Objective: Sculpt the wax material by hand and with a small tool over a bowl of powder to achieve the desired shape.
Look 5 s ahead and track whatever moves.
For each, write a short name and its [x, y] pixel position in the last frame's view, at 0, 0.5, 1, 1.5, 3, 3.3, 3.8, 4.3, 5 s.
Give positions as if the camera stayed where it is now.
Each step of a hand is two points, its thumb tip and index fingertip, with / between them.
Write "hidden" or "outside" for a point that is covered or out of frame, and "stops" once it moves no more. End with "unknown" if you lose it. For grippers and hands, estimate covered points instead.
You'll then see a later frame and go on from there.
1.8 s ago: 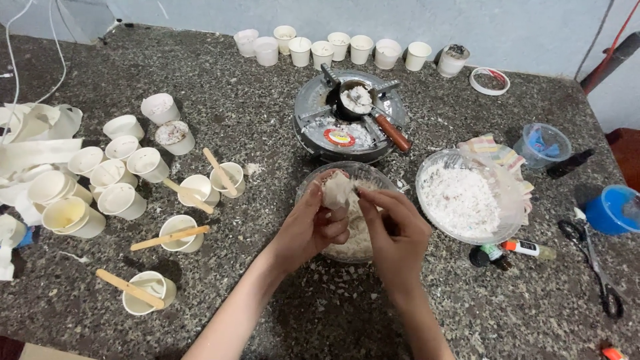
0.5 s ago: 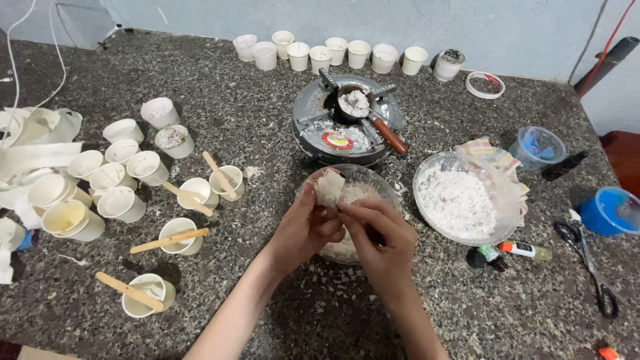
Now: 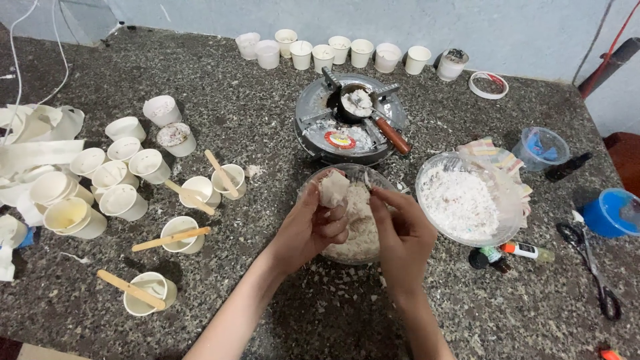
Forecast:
small metal blade: [368, 182] [335, 207] [340, 201] [342, 205] [366, 185] [338, 205] [359, 191] [340, 203] [340, 202]
left hand: [312, 182]/[347, 173] [311, 180]/[337, 170] [309, 178]/[339, 169] [311, 180]/[340, 174] [306, 178]/[345, 175] [303, 176]/[334, 171] [311, 180]/[341, 177] [310, 181]/[339, 178] [313, 181]/[337, 184]
right hand: [377, 197]/[374, 190] [345, 216]/[341, 209] [349, 215]/[346, 204] [350, 214]/[348, 205] [375, 198]/[372, 191] [346, 215]/[345, 206] [366, 206]/[364, 195] [346, 217]/[346, 204] [346, 215]/[346, 204]

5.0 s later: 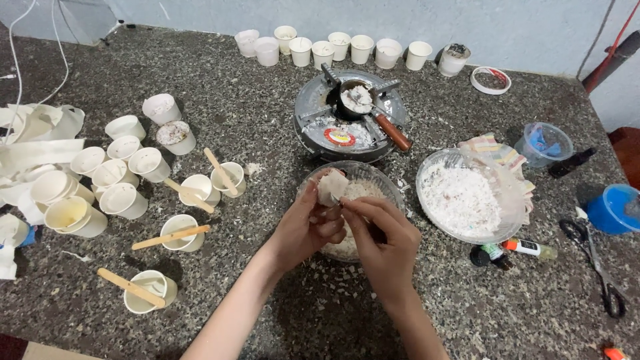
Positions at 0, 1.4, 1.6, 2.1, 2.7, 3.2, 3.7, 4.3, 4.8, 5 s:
small metal blade: [339, 201] [349, 195] [349, 194] [358, 191] [346, 200] [351, 195] [355, 192] [343, 201] [339, 205] [337, 207]
left hand: [312, 179]/[336, 182] [315, 181]/[342, 183] [316, 182]/[341, 182] [305, 185]/[334, 173] [299, 179]/[334, 172] [320, 187]/[347, 192] [319, 185]/[344, 197] [317, 186]/[343, 188] [314, 189]/[347, 184] [315, 187]/[348, 181]
right hand: [345, 213]/[344, 202] [353, 206]/[353, 195] [355, 204]/[354, 193] [366, 199]/[362, 195] [353, 206]/[350, 202] [357, 208]/[360, 196] [361, 203]/[362, 197] [353, 211]/[350, 206] [349, 206]/[345, 203] [348, 208]/[344, 207]

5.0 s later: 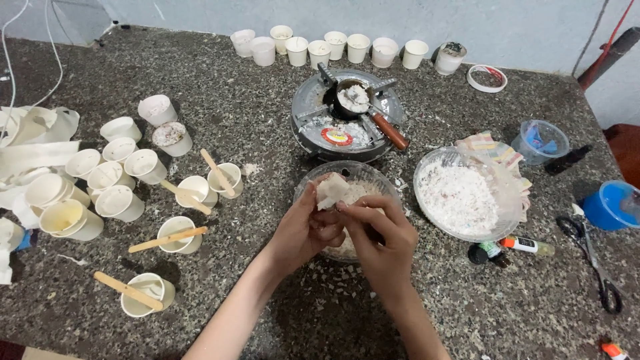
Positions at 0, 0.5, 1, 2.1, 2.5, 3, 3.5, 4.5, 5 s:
small metal blade: [335, 206] [336, 204] [343, 199] [333, 207] [332, 208] [333, 204] [340, 201] [359, 186] [333, 206]
left hand: [312, 187]/[345, 180] [309, 184]/[336, 182] [312, 183]/[339, 192] [306, 183]/[330, 196] [305, 184]/[330, 178] [307, 183]/[334, 180] [309, 183]/[334, 182] [305, 186]/[333, 172] [308, 184]/[342, 182]
right hand: [346, 207]/[341, 206] [346, 212]/[342, 204] [350, 208]/[351, 198] [341, 216]/[339, 208] [342, 215]/[338, 207] [343, 213]/[342, 206] [346, 209]/[345, 202] [369, 193]/[367, 189] [343, 209]/[340, 205]

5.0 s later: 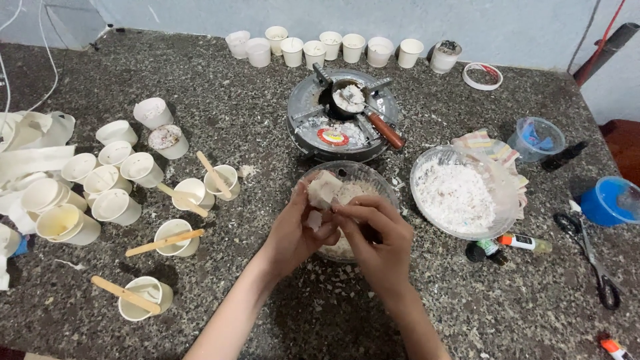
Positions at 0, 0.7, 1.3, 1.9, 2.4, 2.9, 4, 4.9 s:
small metal blade: [329, 205] [344, 192] [354, 189] [355, 183] [331, 204] [339, 198] [332, 202] [342, 198]
right hand: [339, 208]/[336, 204] [355, 202]/[353, 197] [366, 198]/[360, 192] [367, 197]/[364, 190] [341, 206]/[337, 203] [347, 209]/[348, 199] [341, 206]/[339, 202] [349, 211]/[350, 200]

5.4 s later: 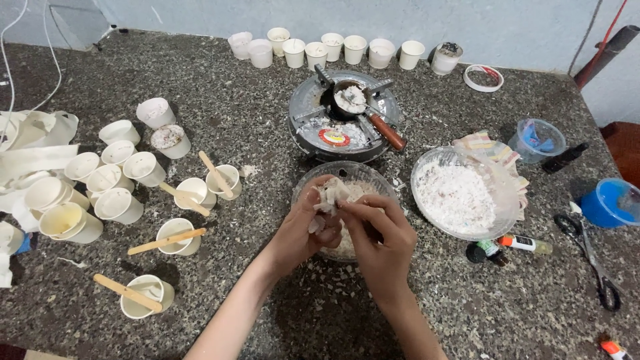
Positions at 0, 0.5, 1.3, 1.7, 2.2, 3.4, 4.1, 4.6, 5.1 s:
off-white wax chunk: [332, 194] [331, 192] [334, 197] [329, 192] [327, 194] [329, 194] [332, 192] [317, 186] [298, 175]
small metal blade: [335, 203] [332, 208] [365, 186] [330, 209] [359, 185] [365, 182] [362, 182] [351, 188] [351, 190]
left hand: [314, 189]/[337, 181] [309, 189]/[337, 175] [311, 191]/[343, 184] [307, 186]/[336, 177] [307, 189]/[335, 181] [308, 187]/[337, 178] [333, 209]/[330, 177] [320, 196]/[311, 169] [288, 179]/[304, 161]
right hand: [343, 212]/[342, 202] [341, 210]/[339, 206] [371, 196]/[369, 191] [342, 208]/[337, 206] [367, 194]/[365, 190] [376, 192]/[372, 188] [377, 195]/[372, 187] [363, 197]/[357, 193] [362, 199]/[357, 196]

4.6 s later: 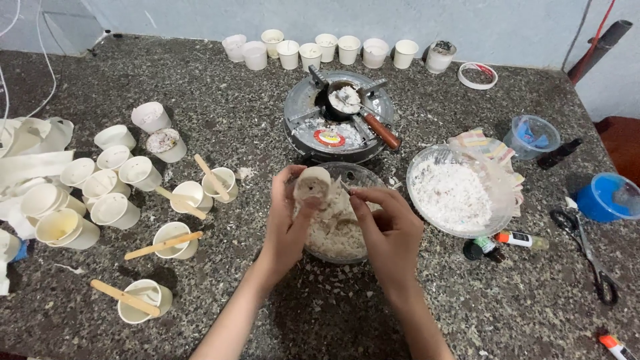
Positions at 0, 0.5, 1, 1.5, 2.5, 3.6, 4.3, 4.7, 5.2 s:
off-white wax chunk: [312, 186] [293, 175] [298, 181] [311, 196] [317, 201] [322, 204] stops
small metal blade: [346, 187] [346, 189] [342, 192] [319, 213] [328, 205] [340, 199] [334, 204] [327, 212] [338, 203]
left hand: [315, 196]/[306, 169] [283, 180]/[299, 162] [278, 179]/[302, 163] [289, 187]/[325, 190] [295, 192]/[332, 194] [295, 193]/[336, 196] [295, 196]/[335, 191] [294, 196]/[334, 193] [304, 200]/[339, 194]
right hand: [358, 196]/[352, 192] [357, 198]/[352, 196] [354, 199]/[349, 196] [327, 223]/[324, 214] [337, 214]/[337, 206] [349, 203]/[347, 200] [343, 206]/[340, 203] [335, 212]/[332, 210] [347, 203]/[344, 200]

